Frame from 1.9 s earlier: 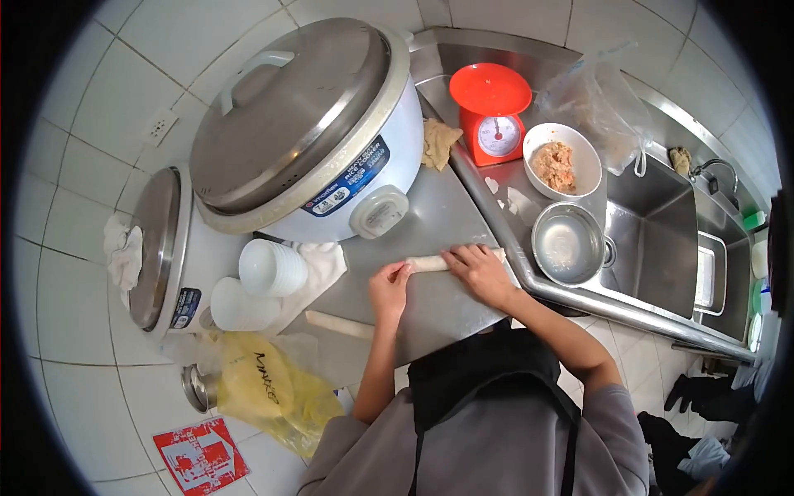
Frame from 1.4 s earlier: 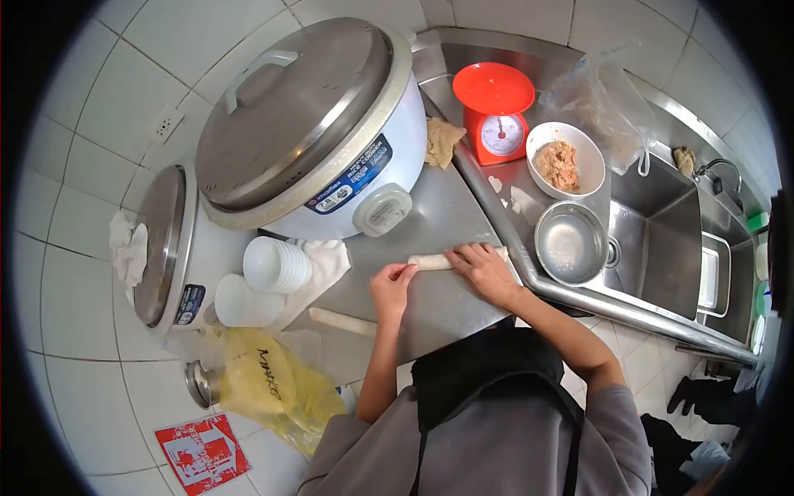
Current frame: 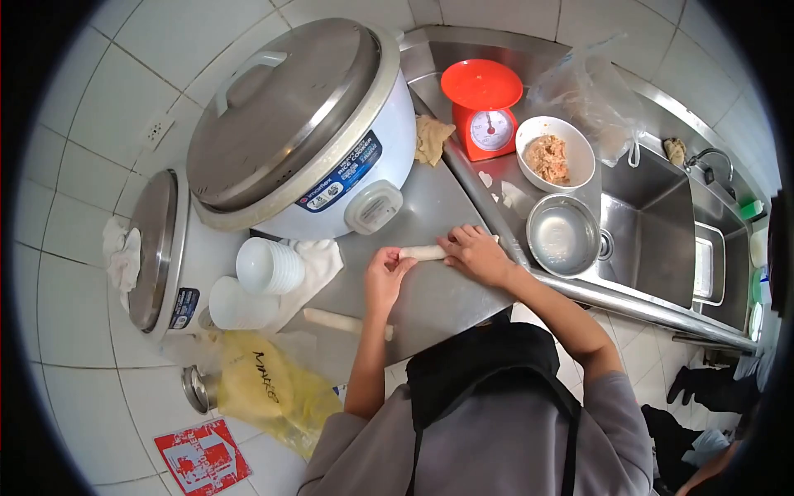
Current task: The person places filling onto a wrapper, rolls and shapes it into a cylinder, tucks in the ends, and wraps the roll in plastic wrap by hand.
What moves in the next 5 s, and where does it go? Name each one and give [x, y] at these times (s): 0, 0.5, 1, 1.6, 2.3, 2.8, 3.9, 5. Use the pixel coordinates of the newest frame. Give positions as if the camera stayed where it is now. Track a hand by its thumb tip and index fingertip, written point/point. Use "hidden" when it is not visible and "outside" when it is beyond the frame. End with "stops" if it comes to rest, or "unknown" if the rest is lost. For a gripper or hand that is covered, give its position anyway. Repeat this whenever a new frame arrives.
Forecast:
pale filled spring roll: [443, 250] [443, 247] [444, 275] [446, 265] [453, 249] [458, 243] [400, 282] [364, 298]
left hand: [412, 256]/[400, 254] [410, 251]/[402, 251] [405, 277]/[398, 275] [402, 264]/[397, 259] [403, 241]/[395, 243] [425, 251]/[416, 240] [355, 264]/[345, 260] [328, 288]/[324, 300]
right hand: [449, 264]/[440, 242] [454, 259]/[444, 236] [458, 278]/[454, 257] [451, 277]/[448, 257] [486, 267]/[487, 233] [473, 271]/[474, 236] [396, 300]/[380, 273] [360, 314]/[354, 298]

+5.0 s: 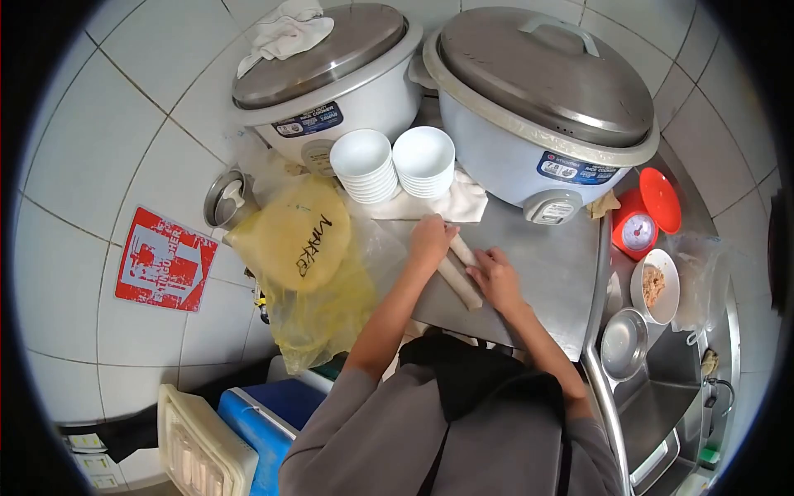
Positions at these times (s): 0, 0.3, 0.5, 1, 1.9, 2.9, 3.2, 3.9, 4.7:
pale filled spring roll: [471, 260] [468, 257] [476, 266] [476, 266] [476, 266] [476, 266] [476, 266] [471, 261] [542, 321]
clear plastic sheet: hidden hidden hidden [543, 268] [634, 274] [577, 272] [576, 277] [583, 277] [583, 277]
left hand: [458, 228]/[442, 232] [441, 219]/[429, 224] [301, 203]/[277, 193] [523, 311]/[532, 294] [507, 206]/[538, 244] [533, 330]/[543, 314] [530, 328]/[540, 312] [511, 339]/[523, 329] [528, 329]/[543, 310]
right hand: [471, 272]/[477, 255] [477, 272]/[483, 255] [509, 275]/[518, 257] [516, 259]/[492, 255] [652, 296]/[667, 259] [595, 297]/[620, 274] [598, 311]/[614, 284] [463, 262]/[465, 246] [550, 339]/[542, 314]

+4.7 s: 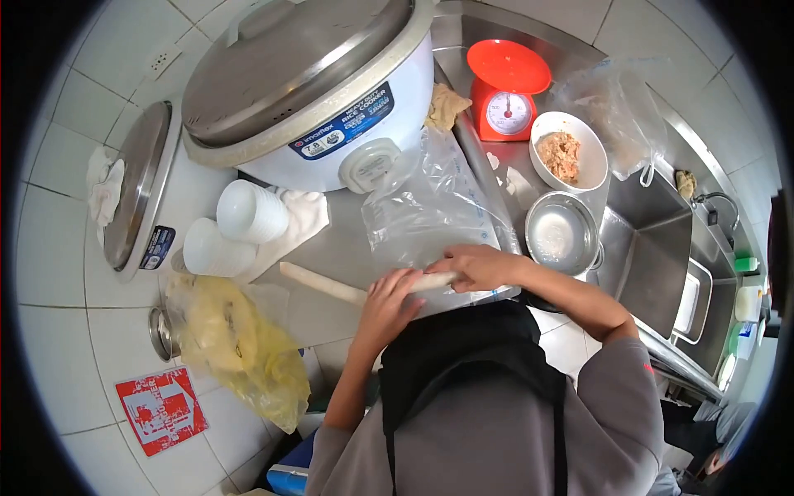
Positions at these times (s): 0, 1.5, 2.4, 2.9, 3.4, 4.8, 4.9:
pale filled spring roll: [433, 280] [451, 272] [446, 276] [444, 276] [443, 281] [444, 286] [446, 286]
pale filled spring roll: [325, 285] [325, 285] [325, 285] [320, 283] [404, 258] [436, 272] [438, 272]
clear plastic sheet: [434, 223] [434, 221] [424, 226] [418, 225] [419, 236] [437, 225] [440, 222]
left hand: [418, 299]/[419, 274] [410, 334]/[418, 323] [416, 303]/[418, 279] [430, 309]/[423, 292] [422, 320]/[412, 292] [412, 308]/[412, 290] [410, 308]/[409, 290]
right hand: [456, 290]/[431, 271] [509, 257]/[505, 253] [483, 250]/[488, 230] [318, 295]/[318, 272] [405, 268]/[384, 258] [478, 291]/[472, 256] [479, 292]/[472, 260]

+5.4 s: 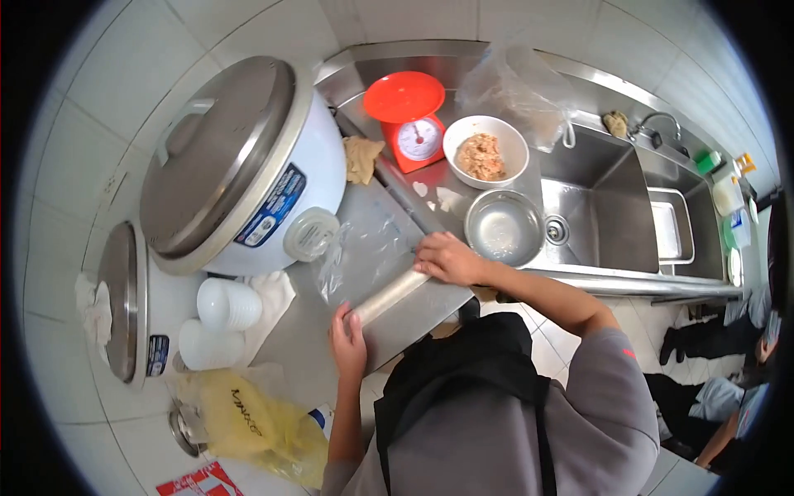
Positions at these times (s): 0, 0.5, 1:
clear plastic sheet: [370, 254] [358, 257] [362, 270]
left hand: [354, 317]/[349, 307] [374, 314]/[347, 292] [408, 305]/[386, 279]
right hand: [419, 273]/[417, 260] [412, 284]/[400, 254] [359, 258]/[356, 248]

